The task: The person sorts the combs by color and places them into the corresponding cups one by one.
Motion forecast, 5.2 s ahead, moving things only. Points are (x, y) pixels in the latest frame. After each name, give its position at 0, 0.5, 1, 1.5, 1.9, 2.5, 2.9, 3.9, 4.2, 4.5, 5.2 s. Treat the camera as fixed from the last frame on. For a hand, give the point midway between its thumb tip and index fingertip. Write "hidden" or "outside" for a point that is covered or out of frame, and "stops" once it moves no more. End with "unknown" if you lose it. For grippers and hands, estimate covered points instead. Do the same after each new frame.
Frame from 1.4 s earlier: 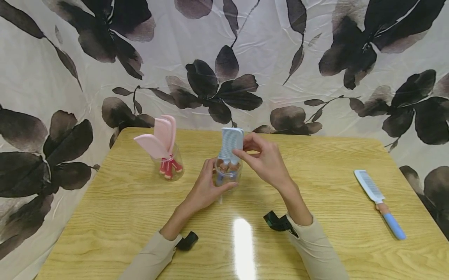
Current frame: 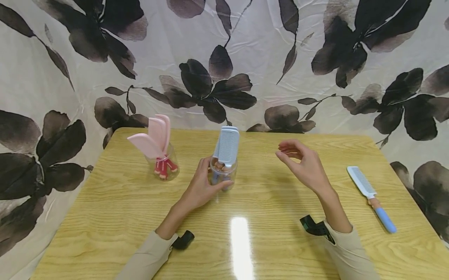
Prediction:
light blue comb with blue handle: (373, 199) (373, 199) (373, 199) (373, 199) (373, 199) (369, 195) (364, 191) (354, 181) (345, 177) (335, 174) (306, 171)
right hand: (271, 150) (293, 155) (314, 157) (328, 159) (338, 167) (347, 178) unknown

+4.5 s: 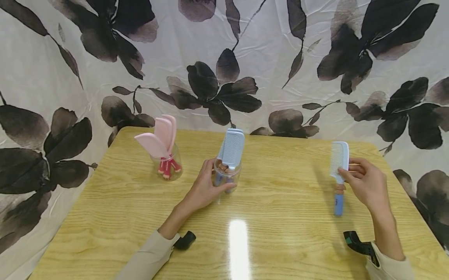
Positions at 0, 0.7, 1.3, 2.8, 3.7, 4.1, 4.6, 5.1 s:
light blue comb with blue handle: (340, 179) (311, 175) (298, 159) (262, 138) (235, 150) (228, 153) (223, 158) (224, 163)
right hand: (335, 164) (308, 162) (297, 152) (266, 133) (238, 145) (230, 148) (223, 155) (222, 161)

